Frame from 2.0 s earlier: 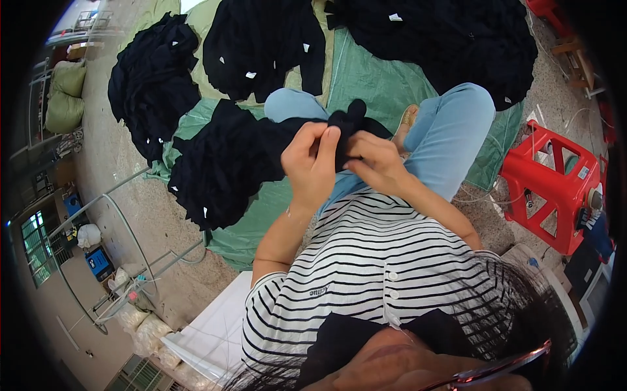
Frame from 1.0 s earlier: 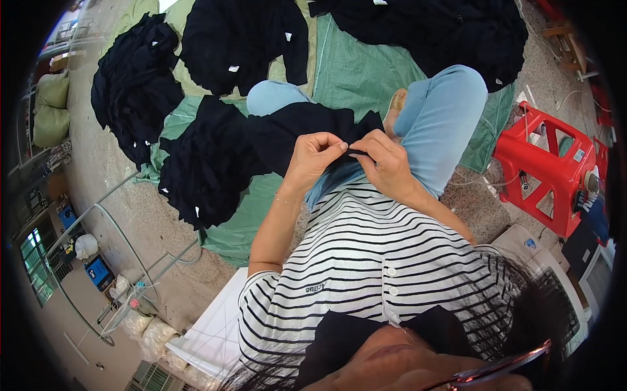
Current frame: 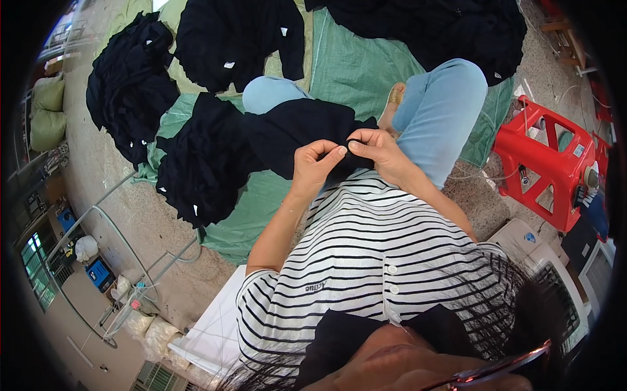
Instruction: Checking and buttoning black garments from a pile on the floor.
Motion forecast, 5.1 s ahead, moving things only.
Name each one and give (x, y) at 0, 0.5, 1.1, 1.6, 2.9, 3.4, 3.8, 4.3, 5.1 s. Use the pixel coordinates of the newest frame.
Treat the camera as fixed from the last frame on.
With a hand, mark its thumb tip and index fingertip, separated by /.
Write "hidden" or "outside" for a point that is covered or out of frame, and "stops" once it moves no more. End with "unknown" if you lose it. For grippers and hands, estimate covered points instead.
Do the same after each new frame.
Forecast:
left hand: (343, 148)/(343, 153) (345, 129)/(343, 142) (344, 142)/(340, 152) (345, 152)/(342, 159) (342, 145)/(332, 164) (348, 135)/(351, 133) (344, 136)/(345, 139) (350, 148)/(348, 152) (352, 151)/(351, 156)
right hand: (350, 143)/(347, 147) (342, 176)/(342, 169) (360, 151)/(360, 145) (359, 157)/(356, 150) (346, 177)/(350, 171) (359, 158)/(358, 152) (365, 148)/(361, 142) (363, 158)/(362, 149) (359, 161)/(358, 151)

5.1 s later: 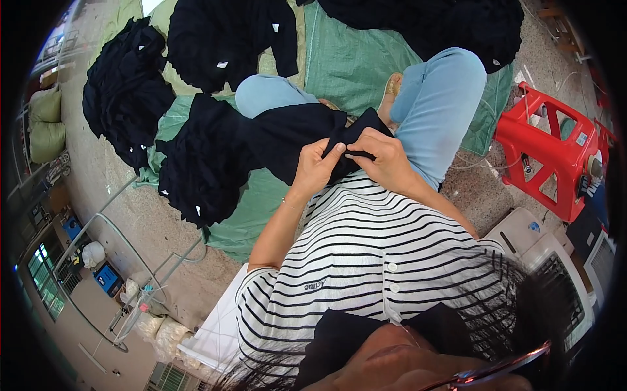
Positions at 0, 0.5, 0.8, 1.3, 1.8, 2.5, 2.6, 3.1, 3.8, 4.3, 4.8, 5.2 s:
black buttoned garment: (294, 132) (296, 132) (293, 134) (292, 134) (439, 194) hidden hidden hidden hidden hidden hidden hidden
stack of black garments: hidden hidden hidden hidden hidden hidden hidden (202, 152) (204, 137) (169, 214) (261, 151) (299, 188)
left hand: (347, 147)/(347, 152) (346, 157)/(343, 159) (344, 157)/(344, 155) (341, 143)/(344, 141) (349, 212)/(361, 179) (176, 164)/(154, 152) (195, 171)/(171, 154) (238, 138)/(222, 113) (215, 146)/(206, 149) (168, 260)/(165, 251) (328, 164)/(304, 118) (304, 146)/(289, 130)
right hand: (355, 156)/(354, 147) (359, 161)/(354, 152) (354, 156)/(355, 152) (346, 149)/(343, 128) (526, 114)/(534, 79) (396, 126)/(390, 113) (397, 129)/(392, 116) (407, 149)/(406, 139) (409, 152)/(409, 141) (391, 140)/(390, 131) (390, 118)/(389, 108) (389, 107)/(385, 95)

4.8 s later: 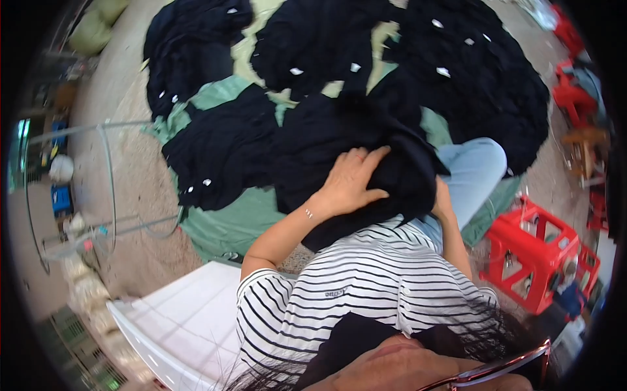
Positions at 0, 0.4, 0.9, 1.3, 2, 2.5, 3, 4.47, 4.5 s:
stack of black garments: (358, 147) (400, 184) (400, 184) (400, 184) hidden hidden hidden hidden hidden
black buttoned garment: hidden hidden (383, 119) (463, 149) (406, 138) (368, 153) (355, 131) (355, 138) (355, 138)
left hand: (374, 194)/(375, 147) (359, 170)/(358, 150) (354, 153)/(336, 125) (372, 161)/(386, 145) (401, 155)/(399, 141) (377, 121)/(377, 125) (395, 137)/(388, 141) (389, 175)/(385, 171) (388, 174)/(386, 172)
right hand: (422, 183)/(424, 175) (426, 174)/(427, 163) (434, 108)/(428, 94) (589, 198)/(597, 196) (478, 135)/(480, 123) (391, 158)/(395, 142) (394, 173)/(399, 167) (401, 171)/(405, 166) (400, 170)/(404, 166)

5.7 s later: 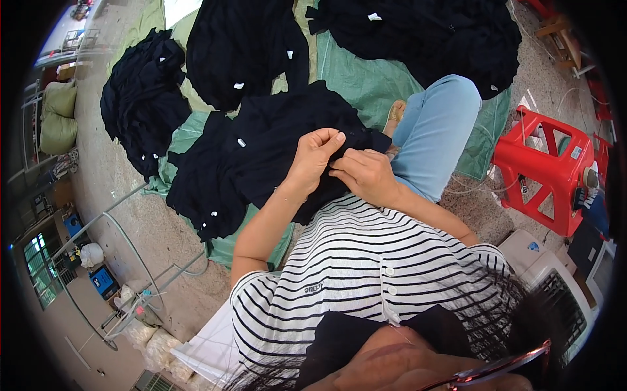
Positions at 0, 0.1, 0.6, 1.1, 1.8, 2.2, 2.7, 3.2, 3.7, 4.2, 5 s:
black buttoned garment: (289, 142) (289, 141) (290, 141) (292, 139) (290, 142) (291, 142) (290, 142) (294, 140) (292, 140) (290, 141) (285, 156)
left hand: (343, 135)/(344, 143) (347, 139)/(348, 145) (335, 130)/(333, 136) (344, 148)/(343, 151) (345, 158)/(346, 161) (344, 162)/(343, 161) (336, 140)/(342, 160) (351, 135)/(356, 146) (342, 129)/(343, 132) (347, 139)/(346, 143) (352, 158)/(348, 158)
right hand: (335, 174)/(341, 168) (339, 170)/(345, 161) (355, 165)/(360, 157) (359, 163)/(361, 155) (356, 161)/(354, 153) (354, 158)/(354, 155) (349, 158)/(352, 158) (352, 164)/(355, 155) (354, 168)/(356, 161) (362, 154)/(363, 148) (361, 164)/(359, 153)

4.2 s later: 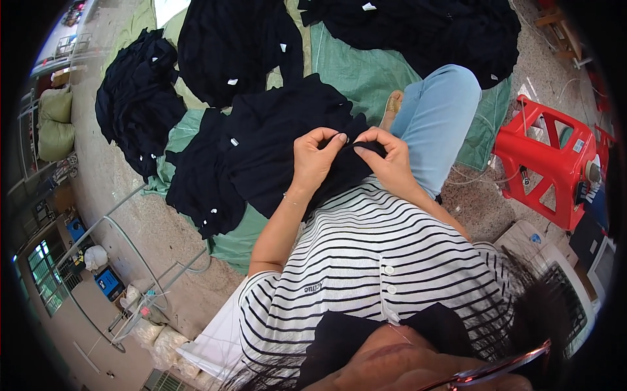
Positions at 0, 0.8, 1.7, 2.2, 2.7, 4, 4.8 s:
black buttoned garment: (284, 139) (280, 154) (287, 143) (441, 188) hidden hidden hidden
black buttoned garment: hidden hidden hidden hidden hidden (309, 176) (281, 151)
left hand: (343, 135)/(342, 138) (348, 154)/(344, 154) (343, 151)/(343, 153) (344, 223)/(350, 189) unknown
right hand: (358, 150)/(359, 144) (358, 160)/(355, 149) (350, 146)/(346, 146) (527, 143)/(521, 113) (393, 104)/(390, 89) (511, 92)/(507, 78) (317, 125)/(297, 123)

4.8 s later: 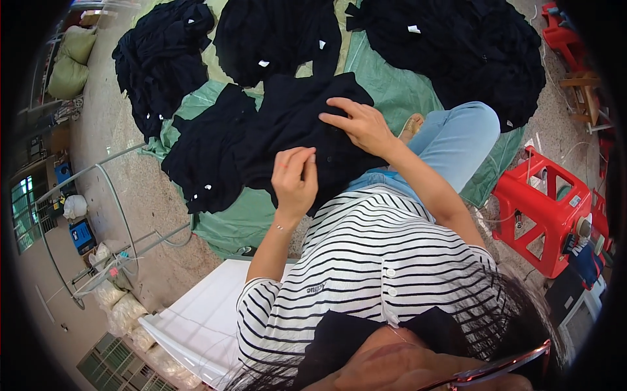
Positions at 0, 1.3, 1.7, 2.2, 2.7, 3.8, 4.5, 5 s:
black buttoned garment: (309, 137) (337, 127) (344, 122) (326, 116) (319, 120) (316, 129) (316, 125) (318, 124)
left hand: (310, 155)/(312, 149) (351, 109)/(351, 108) (339, 96)/(339, 90) (357, 93)/(353, 91) (360, 142)/(360, 145) (355, 140)/(355, 155) (358, 133)/(351, 143) (371, 123)/(366, 122)
right hand: (347, 122)/(331, 114) (389, 86)/(396, 71) (362, 120)/(370, 103) (375, 129)/(377, 115) (369, 152)/(374, 143) (357, 164)/(361, 161) (367, 168)/(371, 159) (361, 175)/(365, 165)

